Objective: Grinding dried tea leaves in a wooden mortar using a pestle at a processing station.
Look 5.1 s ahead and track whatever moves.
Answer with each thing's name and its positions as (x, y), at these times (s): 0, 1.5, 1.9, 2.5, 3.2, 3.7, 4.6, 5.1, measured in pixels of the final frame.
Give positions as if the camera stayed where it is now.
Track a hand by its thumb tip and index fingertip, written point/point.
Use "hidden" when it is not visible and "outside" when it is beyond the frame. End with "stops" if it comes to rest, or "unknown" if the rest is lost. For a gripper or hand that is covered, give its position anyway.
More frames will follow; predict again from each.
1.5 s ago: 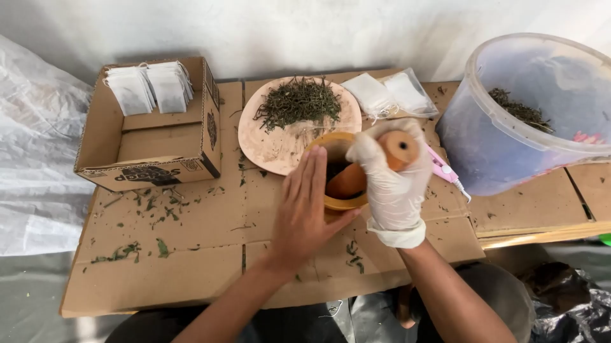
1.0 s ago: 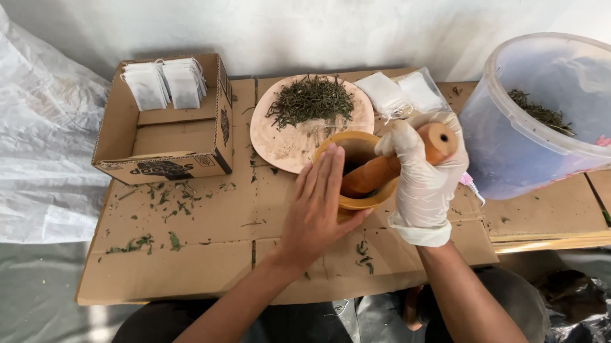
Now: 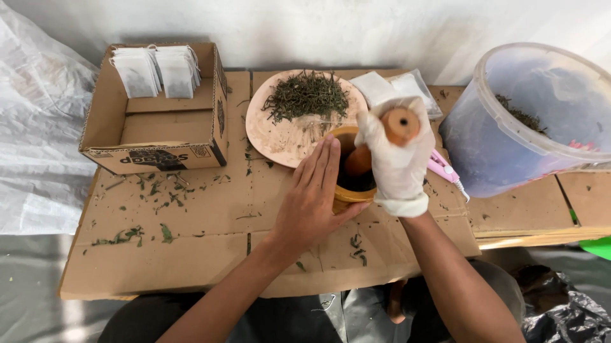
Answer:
wooden pestle: (380, 144) (385, 148) (378, 149) (385, 152) (376, 138) (359, 147) (379, 156) (387, 149)
right hand: (352, 106)/(370, 111) (373, 100)/(390, 120) (371, 102)/(386, 122) (363, 107)/(369, 123) (364, 91)/(371, 104) (331, 121)/(347, 120) (345, 133)/(357, 135) (355, 117)/(365, 122)

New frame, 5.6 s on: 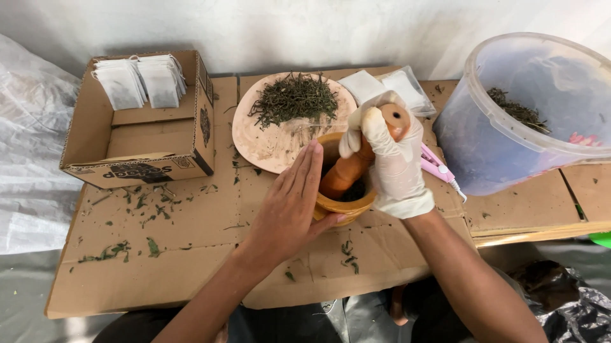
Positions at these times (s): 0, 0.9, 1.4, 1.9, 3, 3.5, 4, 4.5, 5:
wooden pestle: (361, 156) (353, 150) (381, 153) (372, 156) (368, 158) (375, 154) (367, 153) (361, 163) (364, 153)
right hand: (364, 105)/(354, 123) (329, 124)/(339, 107) (376, 104)/(382, 114) (350, 113)/(361, 128) (337, 119)/(354, 120) (365, 109)/(377, 119) (327, 131)/(353, 126) (344, 136)/(355, 135) (356, 111)/(363, 135)

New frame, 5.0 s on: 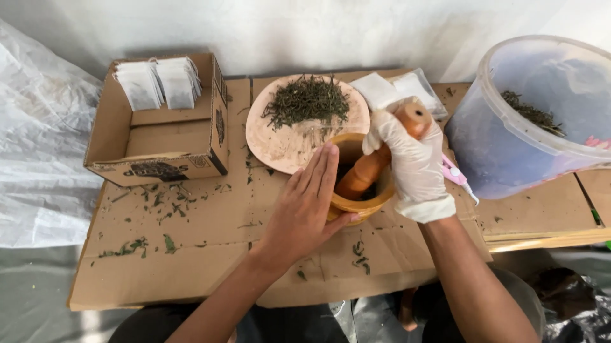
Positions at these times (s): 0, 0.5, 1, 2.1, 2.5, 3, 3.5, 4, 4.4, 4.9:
wooden pestle: (380, 154) (391, 160) (391, 168) (382, 168) (361, 167) (375, 176) (357, 176) (375, 149) (366, 148) (361, 155)
right hand: (372, 113)/(379, 136) (383, 129)/(392, 126) (360, 144)/(385, 140) (352, 148)/(381, 146) (329, 149)/(339, 149) (341, 172)/(379, 138) (323, 165)/(355, 134) (350, 141)/(383, 98) (353, 142)/(384, 98) (353, 154)/(379, 107)

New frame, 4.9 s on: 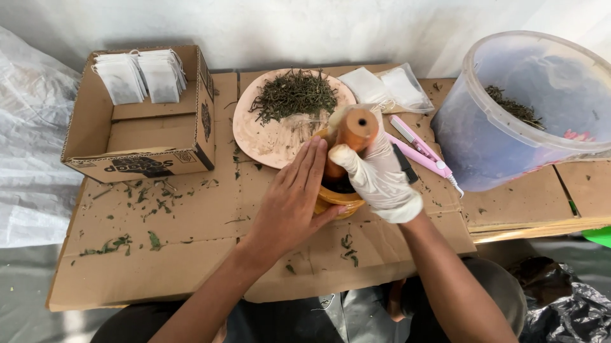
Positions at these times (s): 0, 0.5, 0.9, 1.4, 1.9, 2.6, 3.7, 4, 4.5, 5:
wooden pestle: (347, 149) (379, 144) (341, 151) (373, 138) (364, 139) (370, 148) (364, 156) (354, 146) (357, 135) (371, 141)
right hand: (340, 147)/(365, 100) (345, 143)/(364, 99) (317, 153)/(329, 110) (353, 126)/(361, 97) (361, 118)/(374, 101) (408, 91)/(388, 114) (337, 116)/(350, 117) (328, 106)/(338, 109) (335, 87)/(342, 88) (356, 97)/(360, 95)

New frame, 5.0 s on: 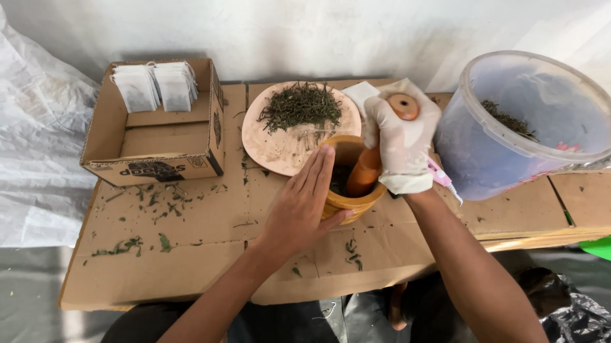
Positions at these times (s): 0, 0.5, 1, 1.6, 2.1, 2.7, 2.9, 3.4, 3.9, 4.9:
wooden pestle: (379, 148) (387, 156) (361, 159) (379, 150) (380, 154) (393, 153) (379, 151) (399, 146) (369, 153) (379, 146)
right hand: (366, 107)/(370, 105) (367, 118)/(375, 125) (329, 147)/(342, 150) (386, 112)/(404, 119) (369, 124)/(386, 132) (384, 118)/(397, 128) (366, 120)/(376, 130) (391, 108)/(401, 110) (352, 121)/(360, 129) (371, 97)/(387, 106)

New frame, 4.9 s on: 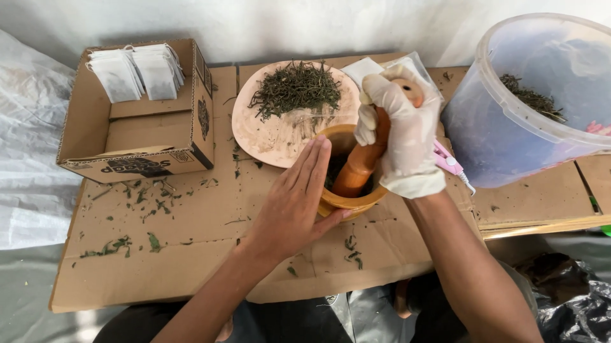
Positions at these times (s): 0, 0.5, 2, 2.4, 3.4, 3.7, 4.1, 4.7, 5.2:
wooden pestle: (375, 140) (374, 159) (388, 152) (373, 152) (371, 149) (380, 144) (371, 145) (370, 163) (376, 162)
right hand: (364, 81)/(384, 91) (338, 126)/(356, 131) (385, 91)/(390, 114) (374, 91)/(371, 119) (346, 98)/(358, 115) (388, 83)/(386, 103) (358, 81)/(369, 107) (361, 115)/(373, 138) (356, 114)/(370, 126)

